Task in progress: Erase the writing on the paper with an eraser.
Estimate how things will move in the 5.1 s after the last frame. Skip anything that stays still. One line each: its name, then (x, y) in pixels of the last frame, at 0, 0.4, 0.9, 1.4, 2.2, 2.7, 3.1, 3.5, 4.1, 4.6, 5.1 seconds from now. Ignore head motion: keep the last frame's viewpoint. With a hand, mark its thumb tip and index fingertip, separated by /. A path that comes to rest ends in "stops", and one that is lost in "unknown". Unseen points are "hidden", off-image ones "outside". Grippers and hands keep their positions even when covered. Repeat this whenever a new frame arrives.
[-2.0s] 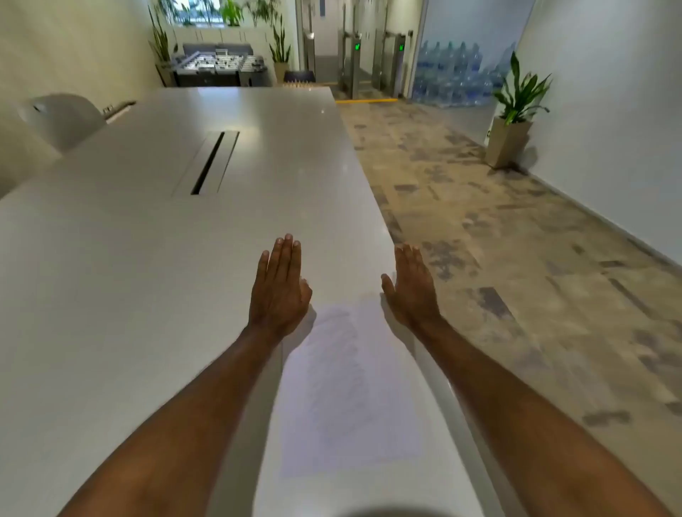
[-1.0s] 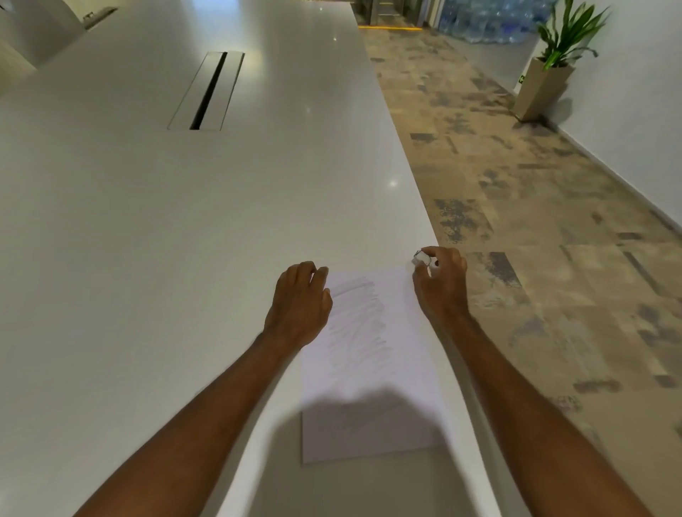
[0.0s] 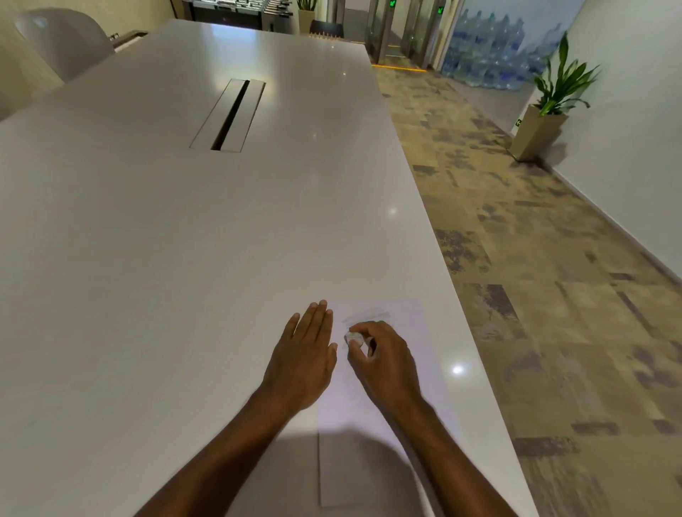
small white eraser: (355, 340) (351, 327) (359, 307) (347, 337) (346, 351) (352, 348) (351, 348) (348, 354) (366, 305) (357, 326) (350, 371)
right hand: (349, 339)/(350, 333) (348, 324)/(346, 323) (353, 307)/(355, 305) (342, 333)/(342, 331) (343, 348)/(344, 347) (349, 331)/(350, 335) (349, 330)/(349, 335) (345, 340)/(346, 344) (363, 303)/(362, 309) (355, 318)/(355, 325) (348, 361)/(349, 369)

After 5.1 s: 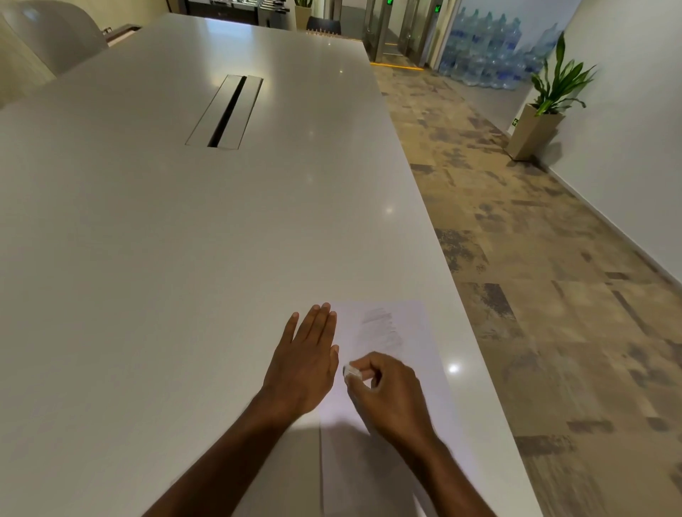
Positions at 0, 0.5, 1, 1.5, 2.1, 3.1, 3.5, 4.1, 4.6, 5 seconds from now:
small white eraser: (352, 373) (354, 351) (352, 394) (354, 397) (365, 329) (351, 340) (361, 343) (377, 349) (374, 328) (362, 331)
left hand: (334, 344)/(327, 315) (338, 341)/(331, 310) (337, 344)/(334, 312) (337, 344)/(336, 312) (337, 342)/(340, 314) (337, 342)/(338, 315) (335, 344)/(338, 316) (335, 344)/(338, 317) (341, 327)/(349, 309) (345, 326)/(354, 306)
right hand: (350, 363)/(351, 371) (354, 346)/(356, 350) (350, 389)/(351, 397) (347, 395)/(350, 404) (364, 323)/(361, 329) (351, 333)/(350, 342) (359, 340)/(358, 349) (377, 345)/(374, 348) (369, 325)/(369, 324) (368, 322)/(367, 326)

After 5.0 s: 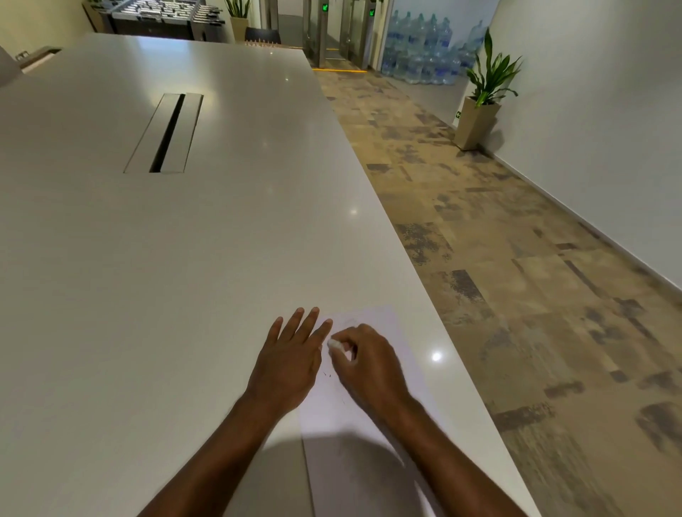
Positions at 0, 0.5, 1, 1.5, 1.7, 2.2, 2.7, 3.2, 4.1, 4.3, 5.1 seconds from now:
small white eraser: (336, 345) (364, 316) (346, 326) (339, 328) (347, 323) (367, 323) (336, 344) (362, 311) (350, 334) (370, 314) (340, 332)
right hand: (340, 336)/(339, 340) (360, 313)/(359, 317) (351, 315)/(349, 324) (339, 317)/(340, 329) (346, 317)/(345, 331) (364, 319)/(363, 330) (336, 340)/(337, 349) (351, 314)/(350, 326) (349, 330)/(349, 340) (366, 314)/(365, 328) (337, 327)/(337, 340)

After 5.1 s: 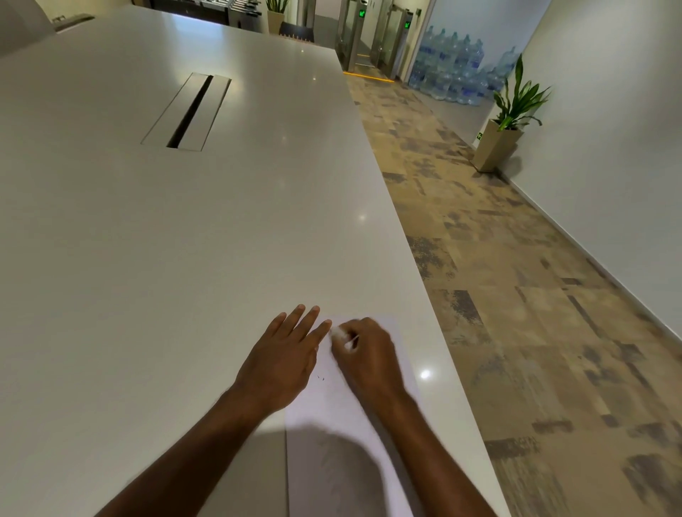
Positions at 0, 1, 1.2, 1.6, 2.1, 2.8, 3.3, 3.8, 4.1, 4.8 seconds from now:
small white eraser: (340, 335) (348, 354) (345, 351) (334, 358) (370, 332) (345, 355) (359, 356) (343, 362) (358, 347) (336, 382)
right hand: (337, 329)/(336, 343) (346, 350)/(346, 361) (344, 349)/(341, 359) (332, 354)/(332, 368) (356, 336)/(356, 352) (342, 354)/(342, 368) (366, 347)/(369, 366) (342, 362)/(346, 379) (346, 353)/(348, 366) (334, 383)/(322, 388)

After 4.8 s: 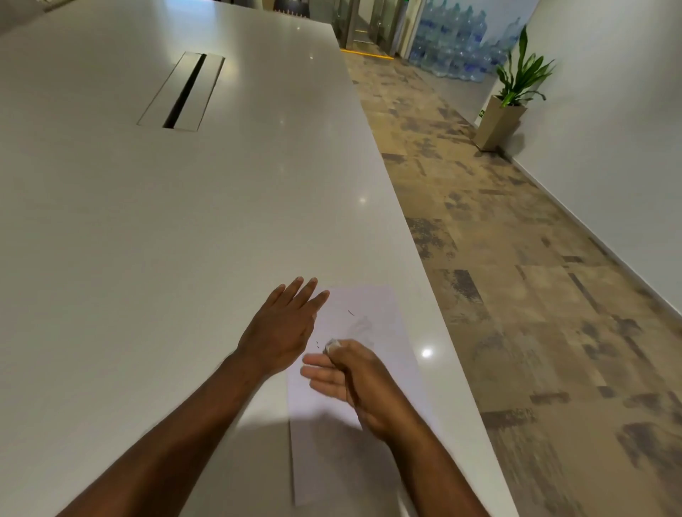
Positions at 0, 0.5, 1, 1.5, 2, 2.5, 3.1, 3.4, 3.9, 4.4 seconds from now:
small white eraser: (332, 346) (337, 329) (354, 304) (352, 300) (339, 303) (370, 299) (357, 353) (330, 358) (355, 327) (364, 321)
left hand: (308, 314)/(321, 291) (308, 313)/(318, 290) (308, 312)/(318, 291) (318, 315)/(319, 289) (333, 338)/(318, 287) (325, 323)/(316, 286) (322, 320)/(328, 299) stops
right hand: (330, 347)/(320, 352) (340, 323)/(330, 323) (350, 310)/(341, 309) (354, 298)/(346, 297) (339, 306)/(329, 308) (368, 306)/(360, 306) (351, 353)/(353, 351) (324, 356)/(325, 360) (357, 316)/(359, 331) (360, 311)/(361, 325)

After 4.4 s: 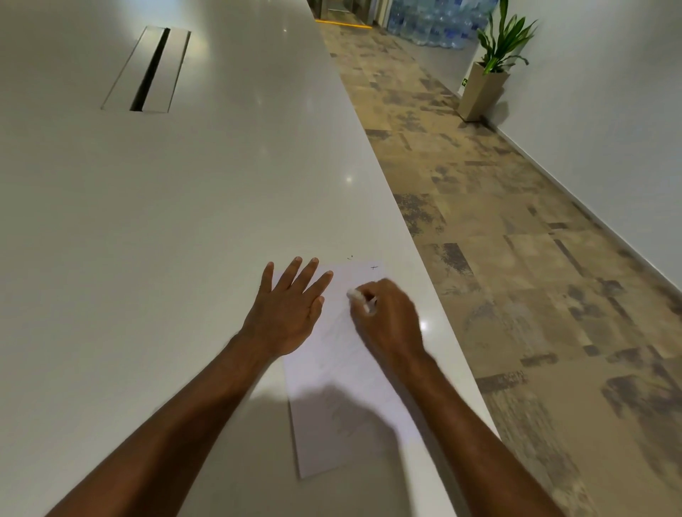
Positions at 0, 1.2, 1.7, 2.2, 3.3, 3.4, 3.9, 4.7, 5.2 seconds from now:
small white eraser: (357, 297) (335, 328) (320, 358) (368, 297) (315, 369) (356, 307) (362, 273) (375, 289) (329, 349)
right hand: (353, 287)/(354, 301) (327, 327)/(335, 339) (327, 338)/(334, 349) (368, 291)/(376, 311) (320, 353)/(330, 361) (352, 299)/(362, 318) (352, 272)/(358, 290) (367, 289)/(374, 307) (322, 347)/(331, 359)

